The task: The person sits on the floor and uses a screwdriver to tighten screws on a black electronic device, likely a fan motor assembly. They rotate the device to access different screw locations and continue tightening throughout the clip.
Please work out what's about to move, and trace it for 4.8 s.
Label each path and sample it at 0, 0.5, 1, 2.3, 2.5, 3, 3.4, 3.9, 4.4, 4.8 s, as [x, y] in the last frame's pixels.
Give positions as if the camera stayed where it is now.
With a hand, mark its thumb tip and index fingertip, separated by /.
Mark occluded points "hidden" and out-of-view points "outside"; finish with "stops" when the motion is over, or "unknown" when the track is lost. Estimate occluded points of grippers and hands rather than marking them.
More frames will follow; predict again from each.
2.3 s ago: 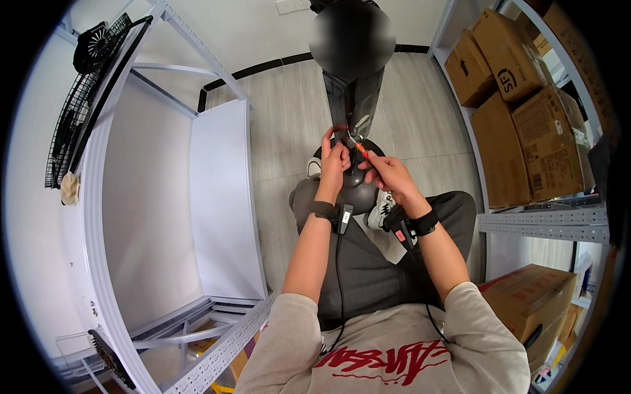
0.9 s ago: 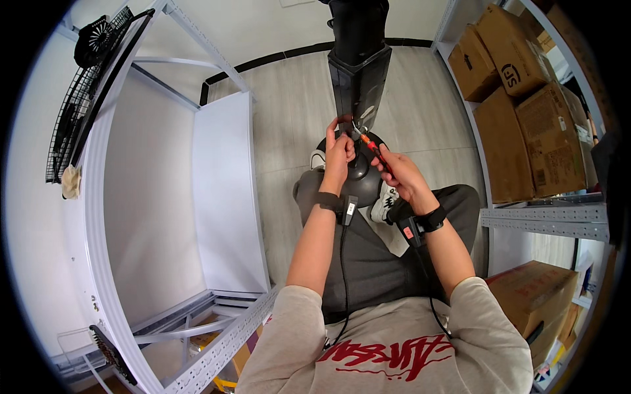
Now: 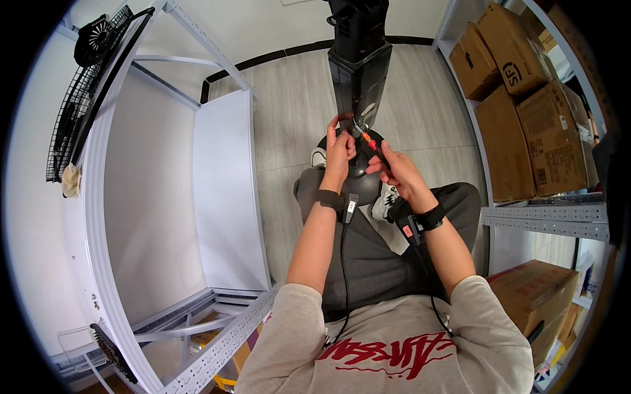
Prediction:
red and black screwdriver: [373, 145] [374, 144] [375, 145] [375, 147] [372, 147] [377, 151] [383, 161] [375, 168] [372, 168] [377, 160]
left hand: [348, 133]/[343, 116] [349, 133]/[344, 115] [349, 133]/[344, 115] [348, 132]/[343, 115] [348, 133]/[342, 116] [349, 135]/[340, 116] [346, 131]/[340, 115] [351, 137]/[336, 117] [343, 139]/[334, 122] [329, 135]/[332, 126]
right hand: [375, 148]/[376, 160] [380, 143]/[376, 157] [382, 140]/[380, 157] [375, 146]/[375, 155] [374, 148]/[373, 157] [376, 159]/[384, 156] [382, 169]/[388, 166] [376, 175]/[383, 174] [374, 174]/[382, 175] [377, 166]/[385, 167]

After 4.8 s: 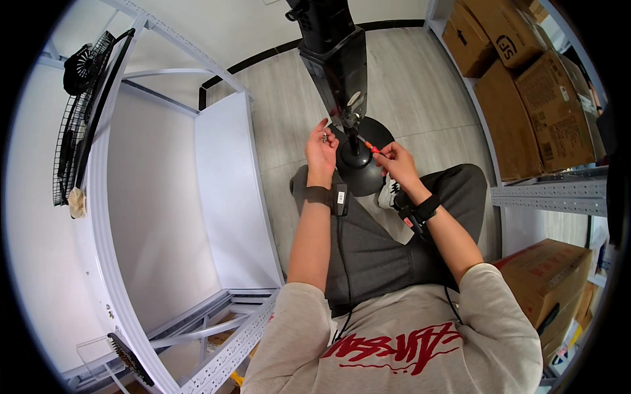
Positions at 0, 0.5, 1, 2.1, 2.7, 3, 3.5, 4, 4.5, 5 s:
left hand: [322, 129]/[325, 119] [325, 123]/[331, 117] [334, 129]/[334, 115] stops
right hand: [374, 155]/[382, 156] [365, 149]/[369, 151] [363, 153]/[372, 150] [364, 152]/[365, 150] [363, 151]/[366, 150] [364, 148]/[368, 144] [363, 143]/[363, 155] stops

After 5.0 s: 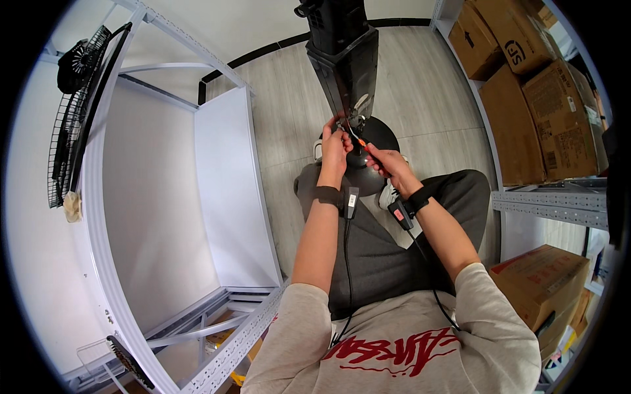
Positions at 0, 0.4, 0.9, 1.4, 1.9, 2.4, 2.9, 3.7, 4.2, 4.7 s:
red and black screwdriver: [367, 147] [366, 148] [367, 148] [366, 147] [369, 151] [368, 149] [373, 159] [365, 149] stops
right hand: [371, 143]/[368, 159] [370, 143]/[370, 163] [369, 143]/[369, 160] [368, 145]/[367, 160] [368, 147]/[369, 159] [366, 151]/[371, 155] [371, 163]/[378, 164] [366, 151]/[368, 156] stops

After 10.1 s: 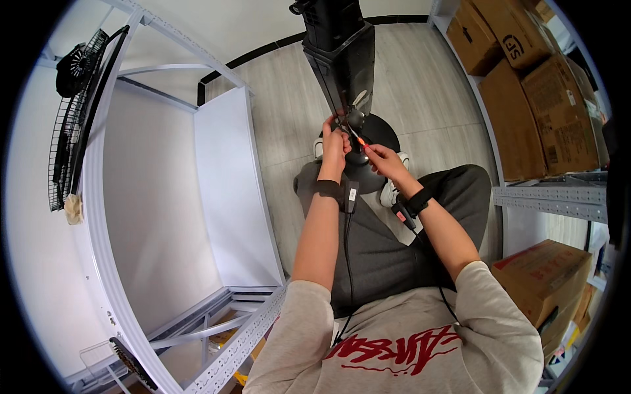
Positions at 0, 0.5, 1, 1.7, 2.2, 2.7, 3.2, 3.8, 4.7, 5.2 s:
red and black screwdriver: [365, 146] [366, 145] [367, 147] [367, 147] [377, 155] [377, 155] [383, 150] [386, 128] [386, 125] [388, 121]
left hand: [341, 131]/[336, 116] [341, 130]/[338, 115] [343, 133]/[339, 118] [343, 134]/[339, 117] [345, 135]/[339, 117] [340, 124]/[348, 127] [336, 121]/[346, 124] [345, 133]/[340, 118] stops
right hand: [366, 147]/[363, 152] [367, 151]/[366, 150] [369, 150]/[370, 155] [368, 151]/[370, 155] [375, 160]/[379, 163] [376, 160]/[380, 163] [382, 155]/[385, 158] [386, 132]/[389, 134] [391, 125]/[386, 131] [389, 127]/[390, 120]

